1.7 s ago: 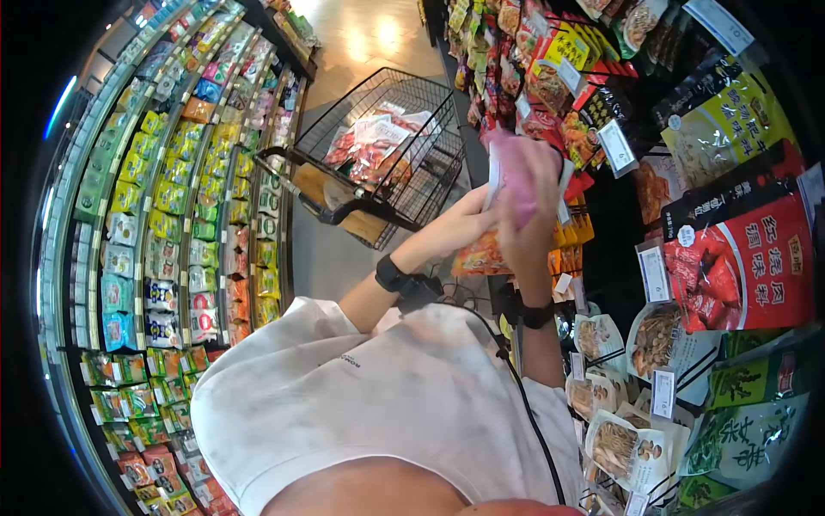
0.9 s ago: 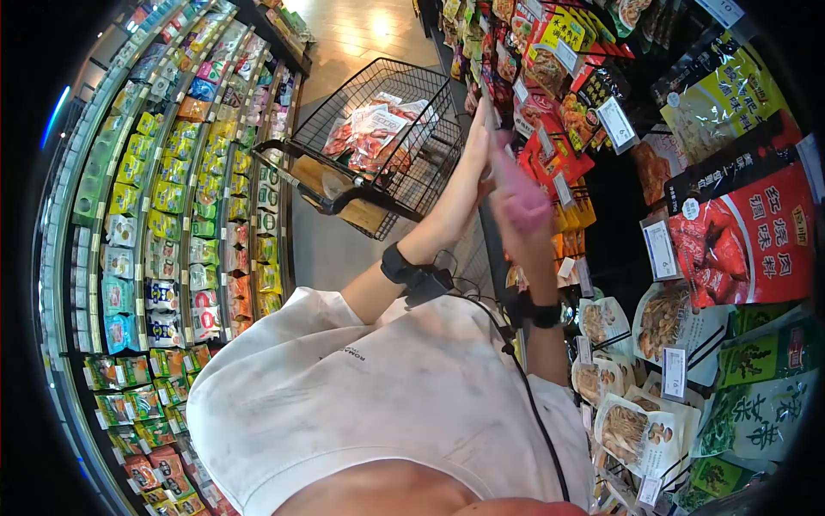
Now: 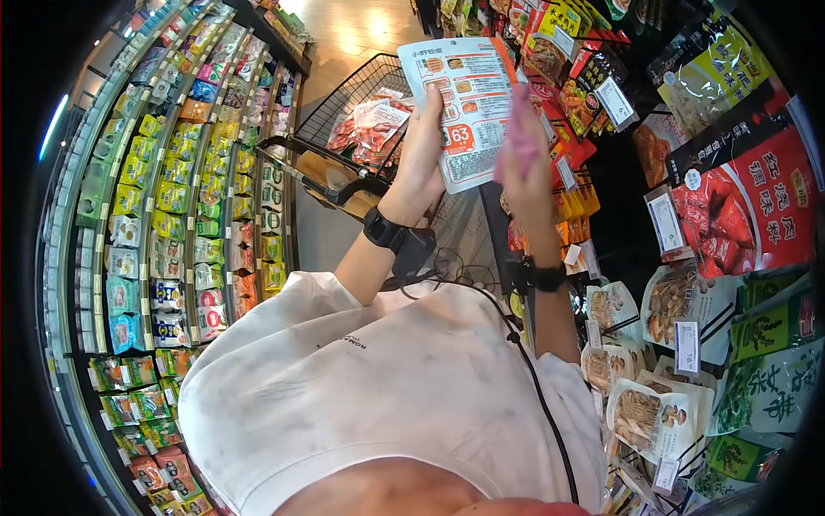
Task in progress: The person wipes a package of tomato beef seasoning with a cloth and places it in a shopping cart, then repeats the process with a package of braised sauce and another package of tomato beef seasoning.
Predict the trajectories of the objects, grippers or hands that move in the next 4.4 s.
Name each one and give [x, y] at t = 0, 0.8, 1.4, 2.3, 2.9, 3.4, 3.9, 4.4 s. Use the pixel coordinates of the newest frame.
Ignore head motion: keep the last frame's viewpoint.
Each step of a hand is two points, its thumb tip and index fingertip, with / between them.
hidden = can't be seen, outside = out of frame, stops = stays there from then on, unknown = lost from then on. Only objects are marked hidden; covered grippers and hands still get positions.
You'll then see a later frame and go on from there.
pink cloth with black trim: [521, 134] [539, 205] [567, 211] [646, 253] [617, 260] [594, 229] [548, 159] [550, 147]
white and orange tomato beef seasoning packet: [464, 112] [483, 145] [424, 105] stops
white and red braised sauce packet: hidden hidden hidden hidden [634, 206] [535, 203] [523, 181] [517, 185]
left hand: [433, 87]/[463, 84] [476, 132]/[487, 127] [412, 100]/[386, 85] [514, 173]/[525, 173] [541, 181]/[541, 168] [525, 190]/[532, 172] [510, 142]/[535, 153] [504, 137]/[536, 147]
right hand: [504, 149]/[522, 116] [534, 180]/[533, 176] [572, 193]/[568, 190] [655, 239]/[663, 243] [624, 251]/[629, 247] [583, 226]/[585, 210] [521, 181]/[553, 139] [530, 163]/[563, 128]

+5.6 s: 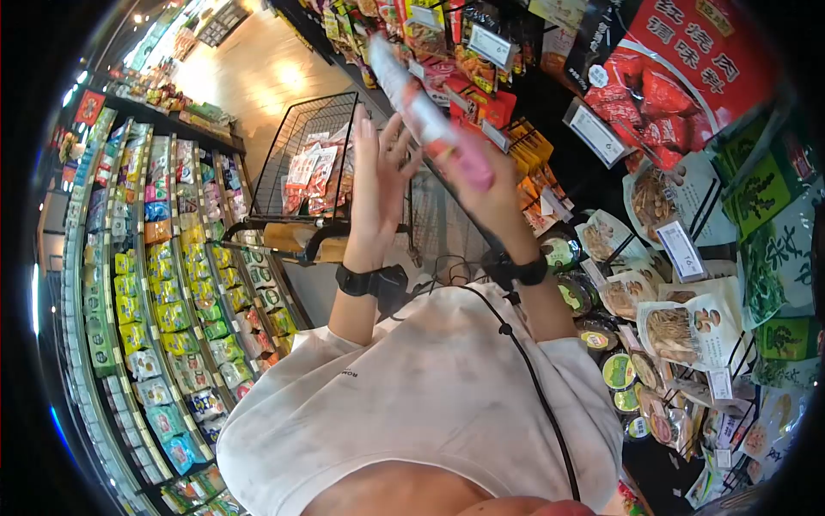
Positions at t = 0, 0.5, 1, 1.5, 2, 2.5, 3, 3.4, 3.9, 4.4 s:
pink cloth with black trim: [469, 160] [410, 171] [442, 131] [491, 155] [500, 159] [542, 170] [573, 117] [573, 89] [540, 125] [494, 160]
white and red braised sauce packet: [412, 101] [434, 122] [427, 167] [425, 124] [426, 143] [318, 143] stops
white and orange tomato beef seasoning packet: [556, 57] [556, 57] [556, 57] [556, 57] [556, 57] [556, 57] [556, 57] [551, 58] [496, 86] [391, 154]
left hand: [361, 127]/[368, 106] [350, 137]/[420, 116] [441, 152]/[452, 157] [432, 158]/[435, 144] [401, 176]/[405, 172] [339, 140]/[346, 130] [377, 142]/[397, 138] [374, 157]/[393, 150] [386, 164]/[405, 159] [410, 175]/[416, 152]
right hand: [441, 166]/[445, 130] [401, 203]/[406, 135] [443, 121]/[441, 87] [474, 134]/[475, 130] [490, 131]/[490, 124] [540, 150]/[542, 156] [566, 82]/[583, 99] [569, 65]/[595, 75] [542, 107]/[558, 101] [475, 149]/[474, 131]

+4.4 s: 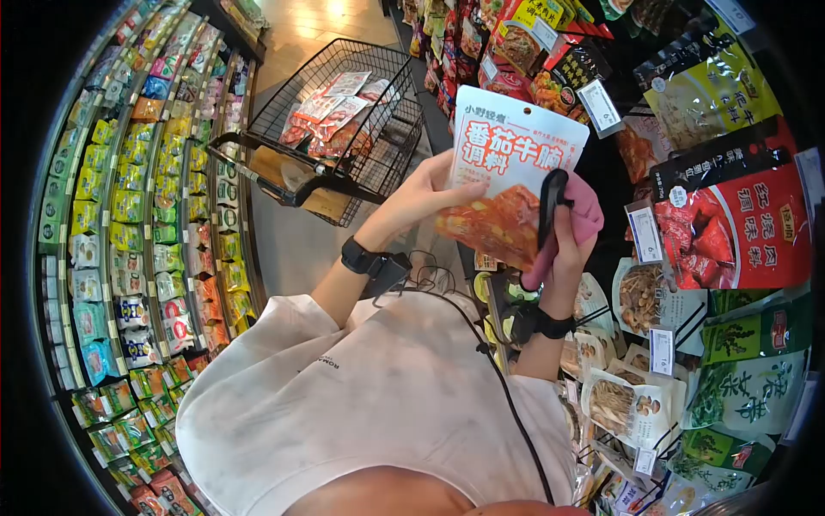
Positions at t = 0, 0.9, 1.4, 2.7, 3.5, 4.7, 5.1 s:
pink cloth with black trim: [567, 219] [500, 175] [512, 174] [469, 145] [398, 218] [534, 249] [615, 242]
white and orange tomato beef seasoning packet: [508, 178] [497, 184] [419, 131] [431, 176] [462, 172] [337, 127] [337, 127]
left hand: [482, 189]/[489, 166] [485, 210]/[495, 168] [437, 136]/[452, 122] [424, 129]/[455, 144] [363, 166]/[386, 156] [331, 110]/[346, 104] [320, 112]/[338, 104]
right hand: [558, 201]/[560, 181] [485, 200]/[495, 157] [497, 185]/[515, 158] [449, 149]/[470, 124] [408, 166]/[424, 163] [554, 234]/[573, 232] [639, 222]/[647, 224]

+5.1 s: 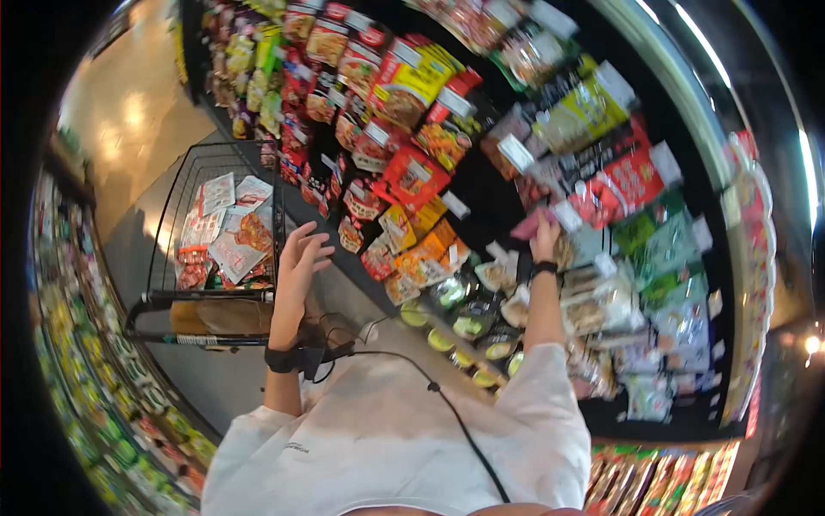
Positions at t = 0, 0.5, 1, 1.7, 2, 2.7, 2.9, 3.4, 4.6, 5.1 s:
pink cloth with black trim: [532, 224] [543, 206] [537, 203] [538, 205] [533, 209] [530, 262] [489, 284] [377, 249] [363, 223] [383, 255]
white and red braised sauce packet: [543, 184] [543, 184] [543, 184] [534, 181] [532, 179] [518, 226] [452, 245] [384, 212] [348, 211] [327, 222]
left hand: [316, 238]/[317, 222] [300, 241]/[301, 229] [308, 231]/[310, 218] [301, 241]/[307, 229] [306, 236]/[312, 227] [369, 243]/[376, 235] [398, 274]/[375, 229] [379, 276]/[365, 221] [325, 232]/[344, 219] [311, 237]/[305, 221]
right hand: [543, 205]/[546, 202] [552, 198]/[560, 199] [543, 192]/[556, 189] [539, 196]/[551, 199] [538, 201]/[545, 199] [536, 249]/[537, 244] [487, 279]/[489, 266] [376, 272]/[384, 230] [356, 251]/[360, 207] [368, 261]/[368, 240]

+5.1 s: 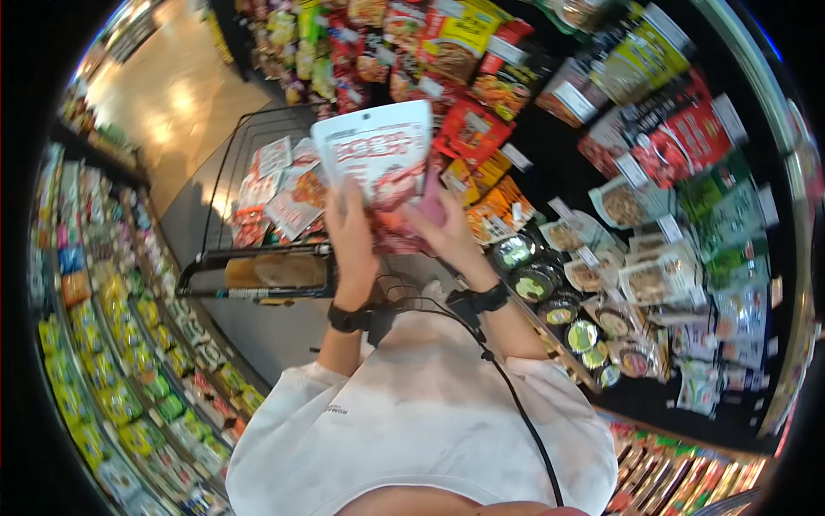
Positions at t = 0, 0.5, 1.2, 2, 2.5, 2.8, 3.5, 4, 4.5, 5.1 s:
pink cloth with black trim: [429, 200] [433, 202] [451, 204] [469, 236] [464, 237] [531, 212] [595, 176] [594, 180] [605, 197] [601, 240]
white and red braised sauce packet: [380, 174] [392, 172] [409, 189] [298, 177] [296, 216] stops
white and red braised sauce packet: [603, 144] [603, 144] [603, 144] [603, 144] [603, 144] [603, 144] hidden hidden [596, 176] [561, 208]
left hand: [354, 183]/[349, 169] [392, 175]/[411, 162] [412, 182]/[416, 175] [299, 182]/[293, 179] [388, 201]/[385, 191] [446, 220]/[450, 212] [485, 201]/[484, 199] [514, 210]/[509, 210] [530, 205]/[526, 205] [547, 213]/[532, 202]
right hand: [412, 205]/[414, 185] [432, 220]/[446, 175] [438, 185]/[435, 172] [464, 205]/[468, 193] [469, 227]/[473, 207] [541, 207]/[539, 200] [611, 171]/[616, 166] [608, 172]/[611, 172] [621, 188]/[614, 182] [604, 245]/[594, 224]

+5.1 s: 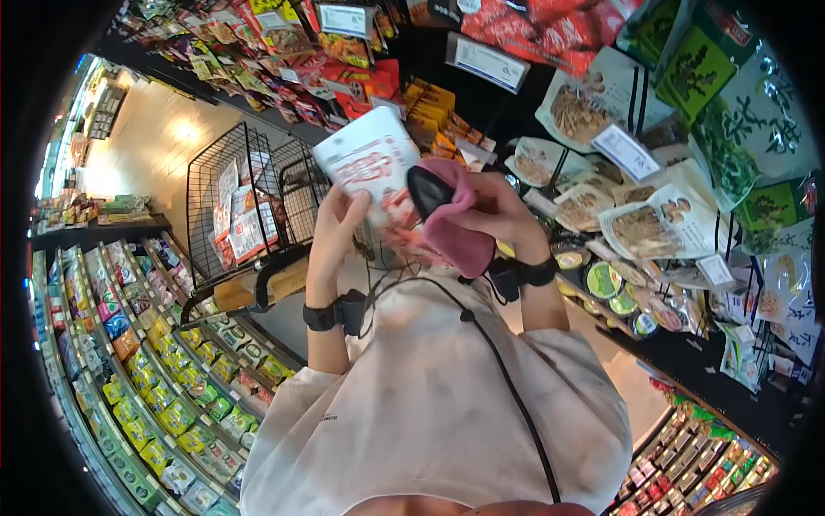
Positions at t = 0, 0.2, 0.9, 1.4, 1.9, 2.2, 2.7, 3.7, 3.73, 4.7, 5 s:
pink cloth with black trim: [450, 214] [430, 212] [363, 149] [327, 183] [376, 200] [355, 175] [314, 164] [287, 193] [281, 193] [269, 257] [286, 244]
white and red braised sauce packet: [379, 181] [350, 196] [350, 181] [338, 170] [309, 194] [306, 147] [300, 215] [319, 266] [315, 266] [210, 256] [168, 284]
left hand: [366, 194]/[366, 177] [331, 208]/[332, 186] [314, 178]/[335, 158] [285, 181]/[312, 156] [259, 185]/[289, 163] [287, 184]/[293, 164] [266, 213]/[300, 177] [275, 210]/[301, 180] [276, 212]/[305, 182] [200, 280]/[207, 252] [176, 291]/[176, 265]
right hand: [453, 223]/[433, 190] [432, 216]/[416, 186] [354, 190]/[351, 147] [334, 204]/[329, 170] [347, 207]/[341, 182] [336, 196]/[341, 156] [302, 185]/[309, 163] [295, 203]/[294, 183] [291, 204]/[290, 182] [241, 239]/[250, 214] [261, 225]/[272, 205]

